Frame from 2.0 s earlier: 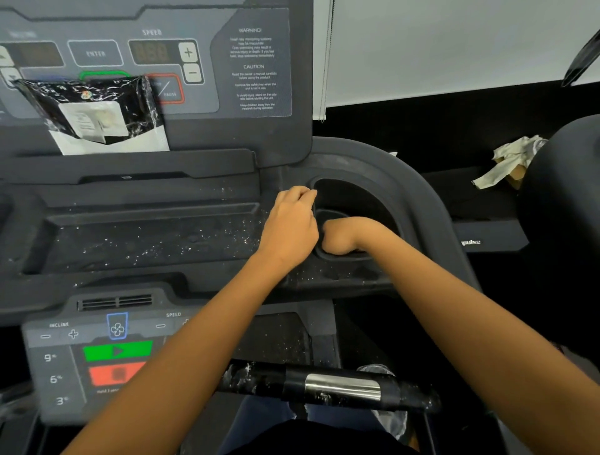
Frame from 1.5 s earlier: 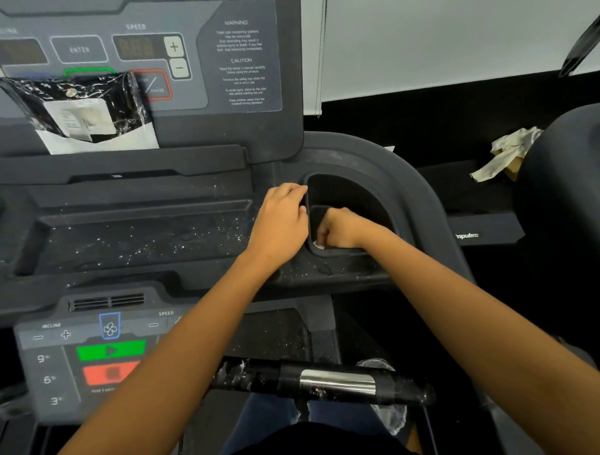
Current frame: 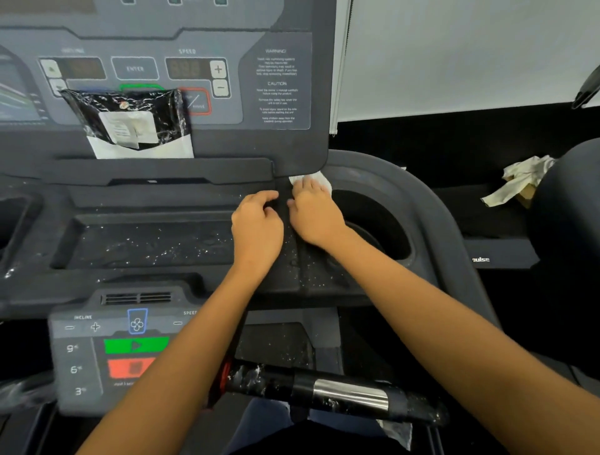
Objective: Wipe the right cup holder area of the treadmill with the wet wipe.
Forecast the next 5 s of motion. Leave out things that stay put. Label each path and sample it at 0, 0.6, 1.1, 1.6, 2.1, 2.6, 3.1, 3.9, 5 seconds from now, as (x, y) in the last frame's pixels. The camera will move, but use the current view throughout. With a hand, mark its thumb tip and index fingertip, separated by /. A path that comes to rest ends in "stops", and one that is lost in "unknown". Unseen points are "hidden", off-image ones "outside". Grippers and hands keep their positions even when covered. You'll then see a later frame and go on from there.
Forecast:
white wet wipe: (314, 180) (313, 179) (307, 186) (315, 200) (301, 224) (315, 237) (399, 276) (429, 269) (402, 223)
left hand: (262, 210)/(273, 190) (251, 216)/(267, 196) (253, 228)/(274, 210) (245, 238)/(265, 217) (259, 237)/(278, 226) (275, 266)/(270, 234) (274, 268)/(268, 236) (286, 276)/(267, 241) (305, 264)/(284, 230)
right hand: (290, 199)/(297, 191) (287, 190)/(289, 197) (279, 206)/(291, 193) (283, 218)/(302, 201) (275, 252)/(287, 223) (284, 269)/(300, 243) (360, 309)/(378, 277) (374, 296)/(409, 271) (394, 239)/(405, 233)

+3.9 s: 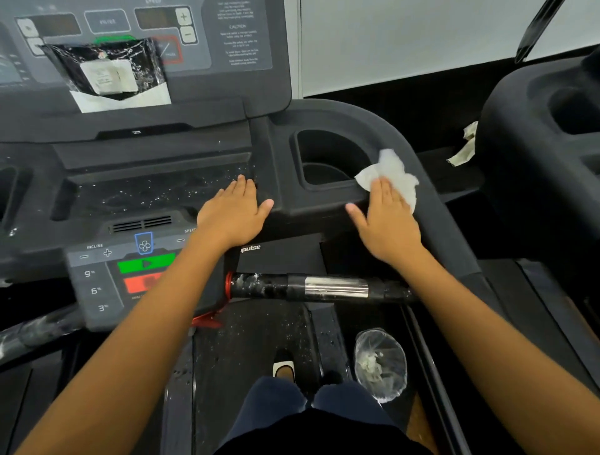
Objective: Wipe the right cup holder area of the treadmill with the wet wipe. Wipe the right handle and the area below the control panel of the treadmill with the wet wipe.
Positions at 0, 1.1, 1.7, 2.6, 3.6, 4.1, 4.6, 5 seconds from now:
white wet wipe: (388, 176) (363, 148) (361, 188) (389, 292) (373, 310) (396, 248) (381, 287) (346, 292)
left hand: (269, 198)/(249, 176) (285, 191)/(262, 165) (280, 188)/(262, 165) (349, 242)/(352, 235) (344, 255)/(337, 274) (343, 261)/(335, 280) (331, 261)/(326, 277) (305, 249)/(305, 259)
right hand: (346, 206)/(374, 186) (358, 160)/(368, 159) (351, 205)/(344, 184) (390, 329)/(383, 286) (359, 255)/(369, 282) (420, 246)/(414, 251) (370, 305)/(368, 286) (289, 282)/(295, 278)

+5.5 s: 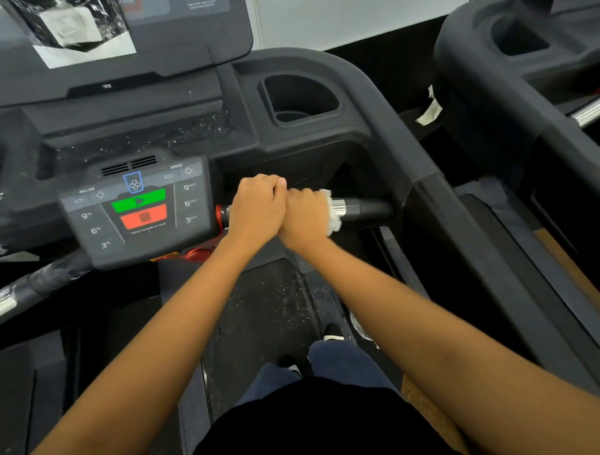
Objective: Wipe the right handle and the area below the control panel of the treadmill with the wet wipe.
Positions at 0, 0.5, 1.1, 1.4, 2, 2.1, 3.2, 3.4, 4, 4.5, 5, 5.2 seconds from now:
white wet wipe: (331, 213) (358, 215) (296, 212) (313, 211) (258, 223) (257, 223) (259, 228) (277, 211) (277, 210) (277, 218) (232, 92) (231, 105)
left hand: (278, 178)/(282, 187) (271, 182)/(272, 195) (238, 177)/(246, 170) (206, 181)/(192, 145) (185, 171)/(169, 145) (185, 171)/(169, 144) (186, 171)/(170, 145) (184, 171)/(169, 145) (183, 171)/(169, 146) (183, 173)/(170, 149) (169, 144)/(161, 137) (155, 133)/(149, 149)
right hand: (280, 209)/(284, 206) (312, 201)/(311, 207) (239, 211)/(242, 209) (291, 205)/(292, 198) (227, 193)/(235, 206) (230, 194)/(236, 207) (225, 186)/(236, 198) (228, 214)/(232, 210) (235, 207)/(243, 210) (247, 223)/(253, 201) (247, 57)/(234, 76) (189, 113)/(212, 104)

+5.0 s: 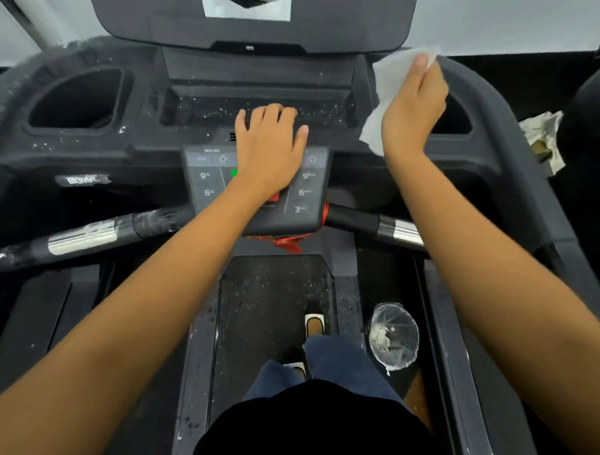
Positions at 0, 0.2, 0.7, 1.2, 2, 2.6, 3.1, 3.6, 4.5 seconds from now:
white wet wipe: (391, 94) (364, 103) (336, 112) (317, 93) (327, 110) (302, 124) (325, 121) (299, 126) (217, 114)
left hand: (300, 128)/(290, 117) (291, 114)/(271, 125) (288, 108)/(278, 124) (277, 111)/(269, 129) (279, 108)/(270, 129) (270, 106)/(268, 115) (261, 103)/(264, 115) (199, 94)/(207, 105) (156, 95)/(169, 84)
right hand: (426, 63)/(403, 78) (324, 100)/(341, 95) (313, 124)/(306, 111) (297, 115)/(285, 94) (296, 120)/(280, 122) (323, 120)/(304, 122) (339, 116)/(342, 118) (295, 129)/(286, 127) (210, 114)/(204, 105)

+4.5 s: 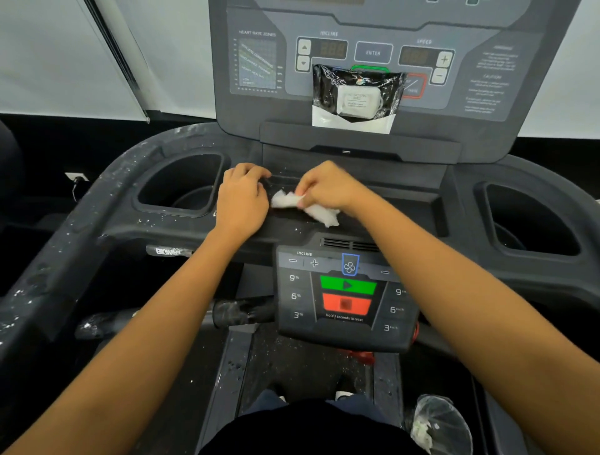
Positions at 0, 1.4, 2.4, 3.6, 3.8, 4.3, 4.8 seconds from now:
white wet wipe: (306, 206) (283, 216) (249, 216) (249, 178) (242, 196) (229, 193) (240, 192)
left hand: (253, 185)/(265, 174) (239, 194)/(252, 177) (236, 170)/(255, 178) (208, 202)/(207, 205) (208, 203)/(210, 215) (176, 203)/(182, 209) (206, 193)/(203, 215)
right hand: (299, 206)/(294, 197) (287, 216)/(281, 213) (256, 218)/(251, 220) (238, 195)/(245, 189) (234, 208)/(237, 193) (221, 214)/(223, 191) (226, 207)/(235, 188)

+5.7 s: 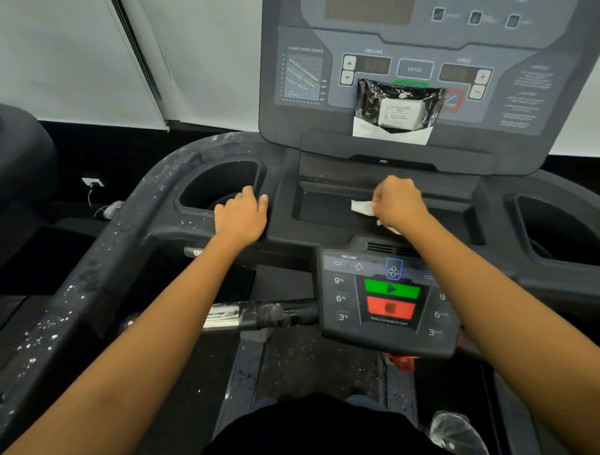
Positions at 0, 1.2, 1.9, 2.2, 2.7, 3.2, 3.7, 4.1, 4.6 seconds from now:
white wet wipe: (367, 209) (391, 230) (288, 177) (281, 182) (295, 185) (290, 207) (342, 230) (292, 237) (344, 190)
left hand: (263, 194)/(250, 195) (281, 190)/(248, 178) (280, 190)/(248, 178) (281, 194)/(249, 179) (265, 201)/(252, 179) stops
right hand: (388, 203)/(381, 201) (401, 214)/(409, 205) (312, 171)/(307, 170) (291, 176)/(294, 172) (303, 188)/(307, 184) (300, 203)/(301, 198) (362, 225)/(354, 225) (307, 224)/(302, 225) (361, 180)/(359, 179)

